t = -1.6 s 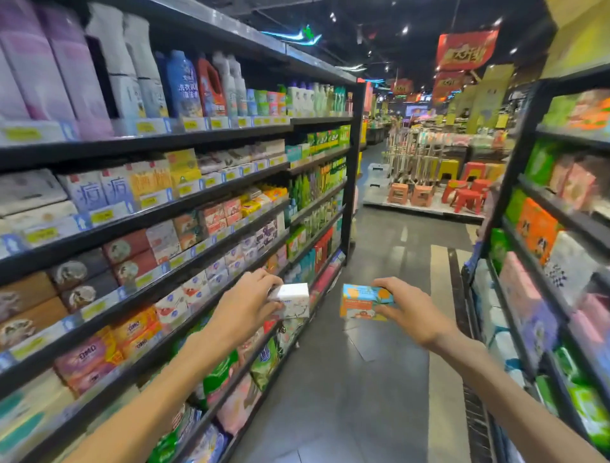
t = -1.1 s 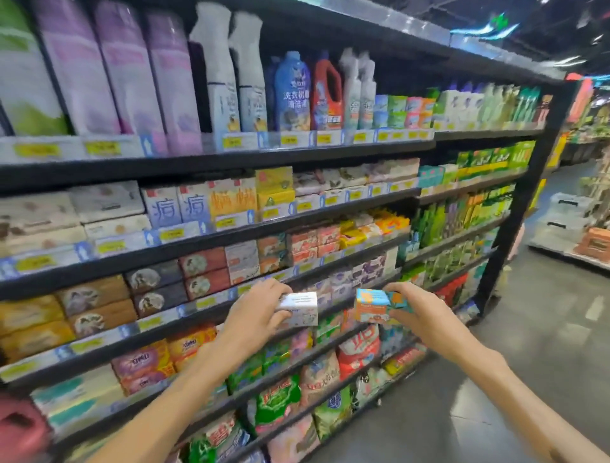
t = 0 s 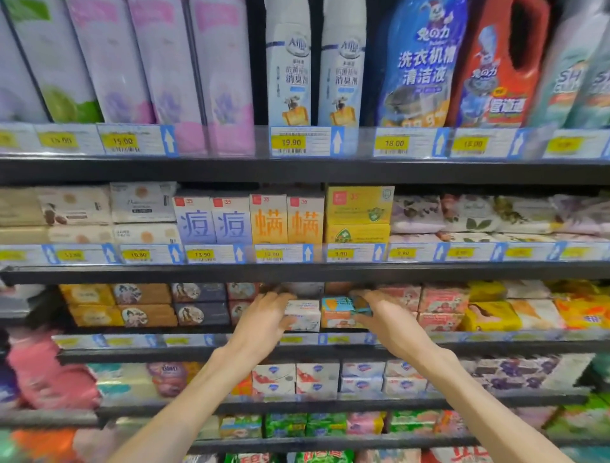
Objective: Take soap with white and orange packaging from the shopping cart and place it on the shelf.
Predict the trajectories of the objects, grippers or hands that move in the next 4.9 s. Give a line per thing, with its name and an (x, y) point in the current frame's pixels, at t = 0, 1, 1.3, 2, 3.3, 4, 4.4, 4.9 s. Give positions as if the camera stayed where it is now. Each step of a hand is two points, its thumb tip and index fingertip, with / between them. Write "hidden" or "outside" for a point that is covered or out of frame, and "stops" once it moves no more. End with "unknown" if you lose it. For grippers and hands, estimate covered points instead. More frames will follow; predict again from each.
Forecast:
right hand: (354, 315)/(354, 291) (363, 342)/(359, 313) (372, 342)/(361, 315) (366, 350)/(351, 312) outside unknown

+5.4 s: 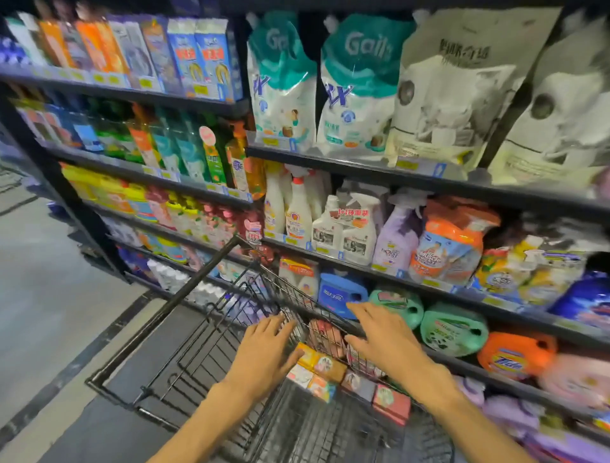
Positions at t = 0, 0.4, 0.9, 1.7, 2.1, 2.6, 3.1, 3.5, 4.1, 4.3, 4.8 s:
white soap box: (300, 375) (300, 375) (300, 375) (300, 375) (300, 375) (300, 379) (299, 380) (299, 381) (339, 365) (389, 371) outside
orange and teal soap box: (322, 389) (322, 389) (322, 389) (322, 389) (322, 389) (314, 396) (314, 398) (315, 403) (375, 402) (435, 428) outside
left hand: (303, 347)/(295, 319) (301, 355)/(301, 339) (289, 373)/(301, 361) (286, 379)/(299, 366) (281, 386)/(296, 369) (281, 393)/(297, 368) (280, 392)/(297, 369) (279, 387)/(296, 370) (307, 358)/(333, 349) (371, 360)/(388, 351) outside
right hand: (346, 332)/(349, 299) (339, 352)/(345, 334) (313, 412)/(322, 395) (318, 404)/(320, 383) (323, 415)/(318, 388) (318, 427)/(319, 390) (317, 406)/(323, 394) (319, 407)/(325, 391) (377, 410)/(381, 398) (441, 448)/(448, 426) outside

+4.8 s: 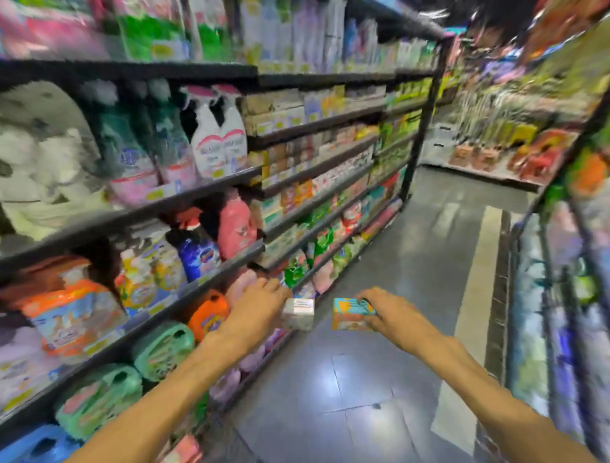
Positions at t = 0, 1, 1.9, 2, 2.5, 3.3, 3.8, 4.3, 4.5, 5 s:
white soap box: (297, 313) (416, 185) (364, 137) (358, 136) (342, 131) stops
orange and teal soap box: (353, 314) (462, 190) (377, 139) (367, 138) (342, 137) (330, 140) stops
left hand: (282, 324)/(284, 303) (407, 189)/(411, 178) (353, 146)/(352, 136) (347, 144)/(345, 136) (328, 141)/(326, 133) (323, 152)/(321, 144) (324, 152)/(320, 140) (324, 154)/(320, 141) (325, 152)/(321, 139) (341, 151)/(335, 143)
right hand: (364, 318)/(358, 298) (469, 193)/(465, 183) (384, 138)/(380, 130) (374, 137)/(369, 129) (349, 134)/(343, 127) (339, 136)/(334, 131) (341, 140)/(336, 133) (339, 145)/(333, 137) (339, 141)/(334, 134) (346, 148)/(340, 142)

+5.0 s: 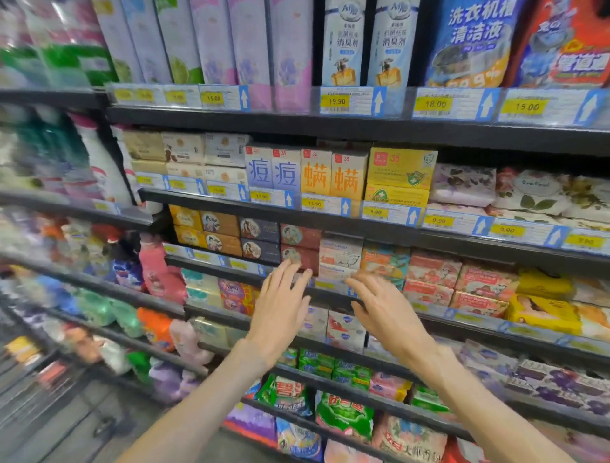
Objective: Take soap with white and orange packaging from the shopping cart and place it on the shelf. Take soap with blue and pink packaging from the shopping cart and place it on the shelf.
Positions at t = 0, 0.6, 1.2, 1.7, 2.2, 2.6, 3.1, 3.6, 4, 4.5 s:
left hand: (308, 296)/(308, 270) outside outside outside outside outside outside outside (3, 365)/(27, 357) (6, 375)/(25, 360)
right hand: (357, 304)/(349, 280) (87, 409)/(84, 378) outside outside outside outside outside outside outside/(3, 374) (4, 379)/(21, 367)

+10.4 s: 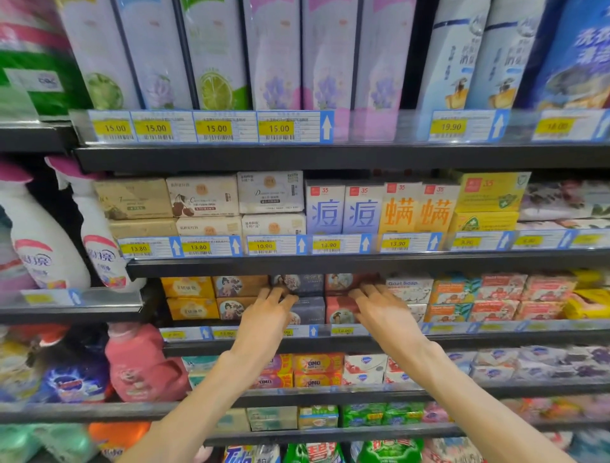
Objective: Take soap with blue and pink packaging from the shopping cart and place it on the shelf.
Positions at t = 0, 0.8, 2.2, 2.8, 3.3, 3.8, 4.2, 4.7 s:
pink soap box: (344, 310) (362, 310) hidden hidden hidden hidden hidden hidden
left hand: (280, 329)/(288, 306) (254, 366)/(248, 338) unknown
right hand: (368, 331)/(363, 305) (306, 351)/(298, 329) unknown

